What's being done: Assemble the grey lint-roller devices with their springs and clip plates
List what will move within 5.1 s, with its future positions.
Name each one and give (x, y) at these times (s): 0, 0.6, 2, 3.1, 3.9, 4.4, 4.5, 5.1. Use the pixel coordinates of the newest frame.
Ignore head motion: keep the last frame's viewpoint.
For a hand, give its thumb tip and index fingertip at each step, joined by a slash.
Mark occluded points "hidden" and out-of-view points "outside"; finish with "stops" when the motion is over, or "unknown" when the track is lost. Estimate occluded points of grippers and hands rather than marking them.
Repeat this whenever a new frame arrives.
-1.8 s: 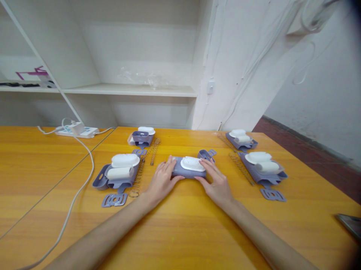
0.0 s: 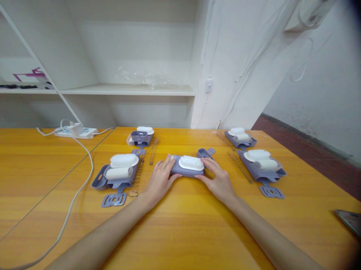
grey lint-roller body with white brush: (188, 166) (189, 169) (188, 166) (185, 165) (182, 153) stops
long metal coil spring: (154, 151) (154, 151) (154, 151) (154, 151) (154, 151) (154, 147) (154, 148) (161, 151)
left hand: (179, 175)/(176, 159) (181, 178)/(179, 162) (181, 176)/(176, 158) (184, 179)/(182, 169) (191, 193)/(190, 171) (175, 169)/(167, 157) (174, 170)/(166, 158) (172, 168)/(173, 168)
right hand: (198, 175)/(200, 160) (199, 172)/(198, 161) (196, 173)/(202, 158) (208, 164)/(206, 157) (207, 161)/(209, 152) (213, 159)/(213, 155) stops

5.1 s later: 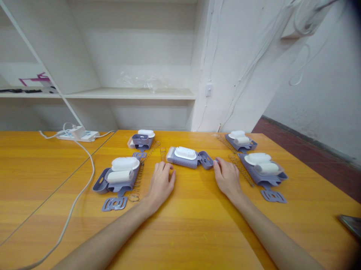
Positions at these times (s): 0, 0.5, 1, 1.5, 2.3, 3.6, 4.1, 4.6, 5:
grey slotted clip plate: hidden hidden (193, 192) (192, 188) (185, 180) stops
long metal coil spring: (162, 154) (157, 161) (188, 184) (191, 178) (198, 180) (199, 177) (199, 178) (201, 177) (215, 176)
left hand: (173, 172)/(174, 172) (174, 174)/(174, 174) (186, 195)/(186, 196) (194, 203)/(191, 193) (185, 184)/(181, 183) (182, 182)/(180, 181) stops
right hand: (215, 163)/(215, 160) (214, 168)/(216, 163) (199, 189)/(188, 177) (199, 185)/(195, 184) (202, 183)/(194, 176) (195, 180)/(192, 168) (193, 180)/(189, 169) (196, 177)/(192, 170) (207, 170)/(203, 169)

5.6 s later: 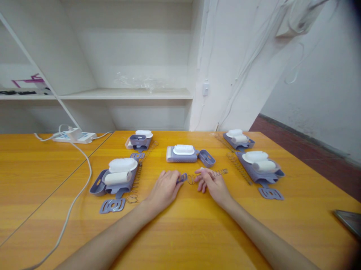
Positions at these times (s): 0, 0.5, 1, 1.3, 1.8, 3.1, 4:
grey slotted clip plate: (182, 178) (180, 174) (185, 172) stops
long metal coil spring: (208, 175) (206, 177) (206, 179) (210, 180) (214, 179) (209, 180) (209, 188)
left hand: (181, 182)/(181, 181) (178, 179)/(181, 168) (186, 172)/(184, 167) (187, 175)/(186, 170) (186, 173)/(185, 168) (187, 175)/(189, 169) (188, 176)/(187, 169)
right hand: (201, 170)/(196, 174) (194, 177)/(197, 175) (193, 176)/(193, 170) (195, 173)/(196, 176) (200, 168)/(196, 180) (193, 178)/(191, 170) (193, 181)/(190, 173)

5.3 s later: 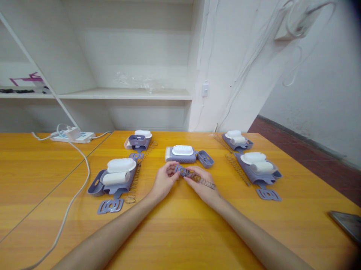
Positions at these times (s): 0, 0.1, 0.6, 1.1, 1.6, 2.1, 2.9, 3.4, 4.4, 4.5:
grey slotted clip plate: (182, 171) (180, 170) (181, 166) (184, 163) (184, 162) (185, 164) (184, 165) (185, 167) (191, 171) (191, 168)
long metal coil spring: (200, 180) (197, 178) (198, 173) (200, 170) (198, 166) (201, 170) (188, 154) (190, 155) (187, 156) (191, 152)
left hand: (182, 172)/(180, 165) (181, 171)/(178, 163) (182, 168)/(181, 160) (184, 165)/(184, 157) (187, 166)/(187, 156) (184, 167)/(185, 154) (185, 164)/(184, 154) (186, 166)/(186, 156) (192, 168)/(191, 163) (190, 167)/(188, 162)
right hand: (187, 177)/(184, 170) (185, 176)/(183, 169) (186, 171)/(185, 166) (189, 168)/(188, 163) (188, 164)/(186, 165) (188, 169)/(187, 162) (190, 163)/(189, 165) (189, 164)/(189, 168) (192, 160)/(193, 164) (194, 160)/(194, 163)

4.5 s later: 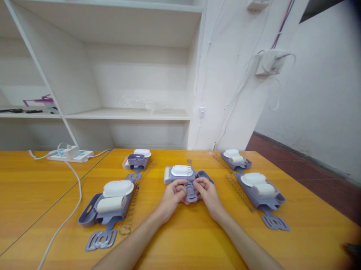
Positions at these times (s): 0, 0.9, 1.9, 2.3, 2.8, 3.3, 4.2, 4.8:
long metal coil spring: (190, 173) (184, 180) (187, 181) (186, 179) (187, 180) (192, 178) (193, 173) (193, 171)
right hand: (194, 182)/(194, 185) (192, 187)/(193, 191) (189, 187)/(191, 192) (190, 187)/(192, 192) (190, 188)/(192, 192) (191, 190)/(192, 194) (190, 192)/(192, 196) (188, 196)/(187, 184)

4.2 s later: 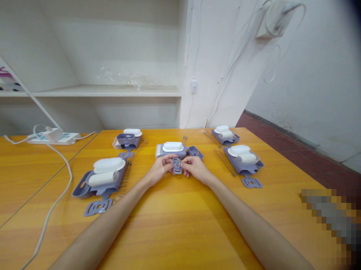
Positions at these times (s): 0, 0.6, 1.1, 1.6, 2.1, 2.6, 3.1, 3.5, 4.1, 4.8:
long metal coil spring: (182, 148) (182, 145) (186, 153) (188, 155) (191, 163) (182, 163) stops
right hand: (180, 164)/(181, 167) (177, 167)/(177, 157) (175, 168)/(176, 161) (178, 168)/(178, 156) (177, 165)/(178, 161) stops

